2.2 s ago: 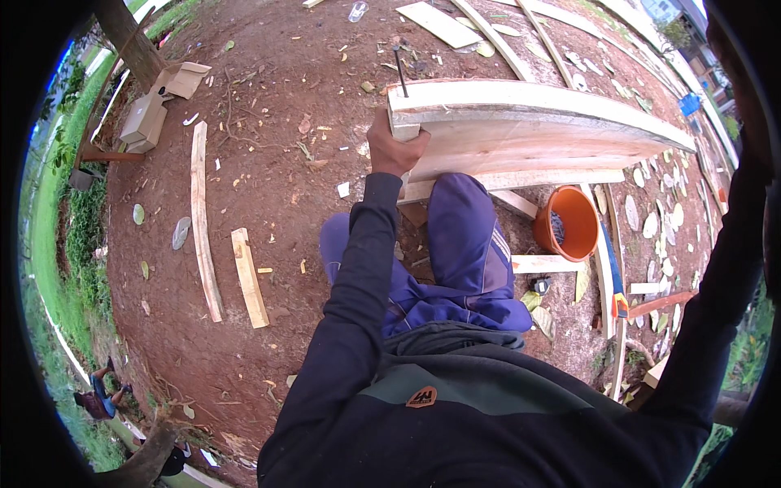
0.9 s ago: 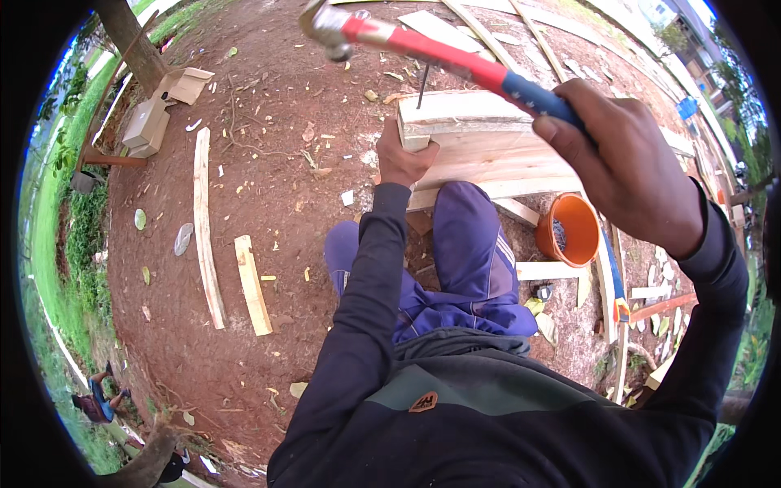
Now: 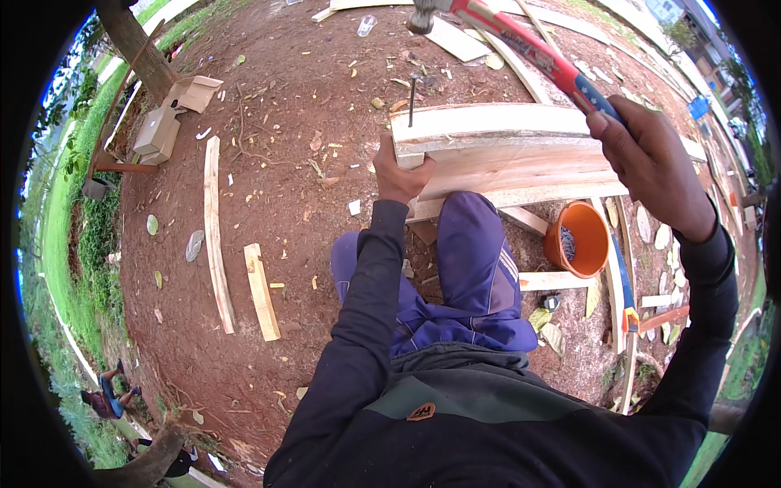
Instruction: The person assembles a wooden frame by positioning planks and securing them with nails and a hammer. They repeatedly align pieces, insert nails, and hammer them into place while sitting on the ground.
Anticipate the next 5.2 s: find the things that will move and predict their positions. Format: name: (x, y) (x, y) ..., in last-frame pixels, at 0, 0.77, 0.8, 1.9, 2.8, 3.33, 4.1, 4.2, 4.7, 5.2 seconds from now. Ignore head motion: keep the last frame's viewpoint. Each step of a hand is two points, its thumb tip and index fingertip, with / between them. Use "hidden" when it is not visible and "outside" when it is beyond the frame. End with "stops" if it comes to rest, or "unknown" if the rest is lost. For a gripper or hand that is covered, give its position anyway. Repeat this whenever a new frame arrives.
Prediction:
claw hammer with red and blue handle: (525, 44) (614, 19) (589, 32) (513, 94) (482, 44) (514, 49) (492, 66) (484, 63) (509, 74) (496, 61)
wooden plank frame: (527, 155) (521, 156) (521, 158) (522, 215) (544, 155) stops
left hand: (428, 152)/(409, 135) (430, 163)/(410, 142) (432, 167)/(411, 145) (449, 237)/(406, 187) (403, 138)/(404, 123) (400, 128)/(407, 114) (401, 125)/(401, 119) stops
right hand: (599, 117)/(615, 142) (627, 59)/(618, 70) (606, 78)/(606, 87) (547, 133)/(560, 127) (530, 85)/(541, 72) (587, 49)/(608, 45) (539, 50)/(549, 13) (530, 43)/(537, 3) (553, 48)/(578, 14) (539, 47)/(565, 7)

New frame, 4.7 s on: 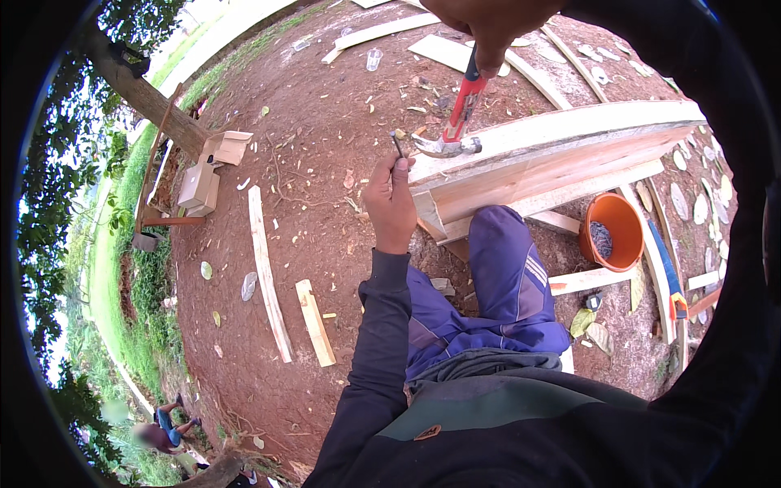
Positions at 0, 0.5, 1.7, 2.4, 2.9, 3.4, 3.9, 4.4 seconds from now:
claw hammer with red and blue handle: (465, 102) (447, 96) (518, 185) (505, 185) (496, 164) (525, 57) (616, 15) (466, 132)
left hand: (402, 160)/(404, 155) (402, 163)/(403, 156) (390, 130)/(390, 132) (400, 146)/(408, 141) stops
right hand: (496, 63)/(512, 18) (479, 70)/(496, 16) (521, 212)/(507, 236) (514, 222)/(509, 239) (517, 210)/(527, 217) (567, 116)/(582, 120) (571, 70)/(573, 83) (538, 143)/(557, 138)

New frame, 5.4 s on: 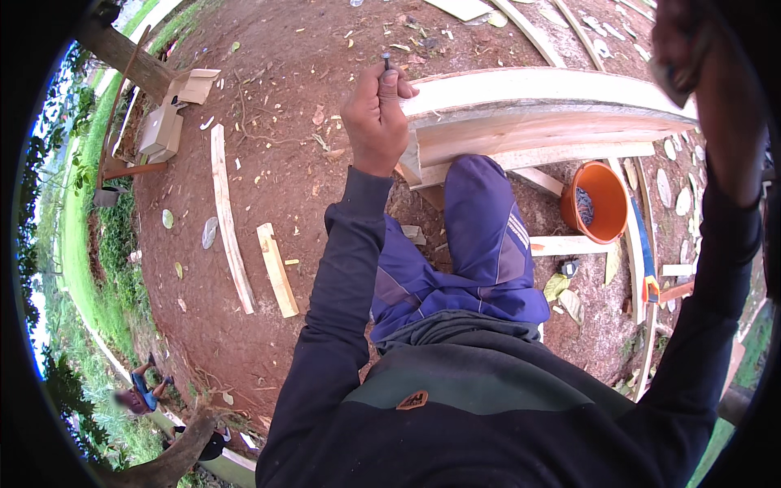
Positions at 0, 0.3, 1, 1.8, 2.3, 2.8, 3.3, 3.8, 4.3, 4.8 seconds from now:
claw hammer with red and blue handle: hidden hidden hidden (514, 90) (508, 93) (581, 51) (558, 278) (555, 308) (589, 227) (522, 127)
wooden plank frame: (537, 120) (537, 120) (537, 120) (538, 113) (543, 113) (508, 113) (524, 109) (525, 114) (525, 114) (548, 107)
left hand: (389, 74)/(400, 73) (388, 72)/(399, 72) (388, 70)/(399, 70) (436, 135)/(387, 93) (427, 121)/(402, 98) (414, 120)/(390, 96) (400, 135)/(355, 103) (399, 162)/(350, 128) (412, 169)/(354, 129) (434, 125)/(406, 104)
right hand: (621, 29)/(605, 30) (621, 91)/(620, 81) (637, 4)/(618, 19) (557, 157)/(573, 167) (550, 157)/(566, 159) (623, 109)/(639, 95) (545, 288)/(537, 296) (544, 312)/(535, 321) (571, 259)/(563, 262) (515, 190)/(507, 187)

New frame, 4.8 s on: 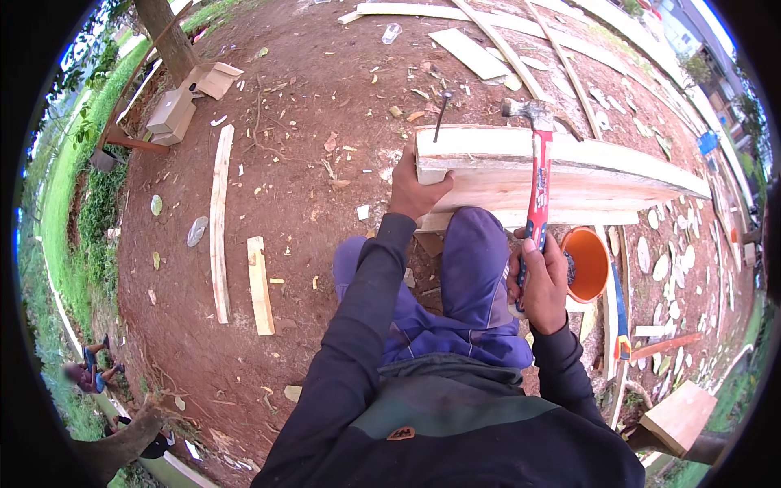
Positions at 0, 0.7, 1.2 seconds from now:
claw hammer with red and blue handle: (538, 189) (490, 202) (487, 195)
right hand: (524, 243)/(516, 240) (503, 258)/(490, 258) (504, 239)/(484, 256)

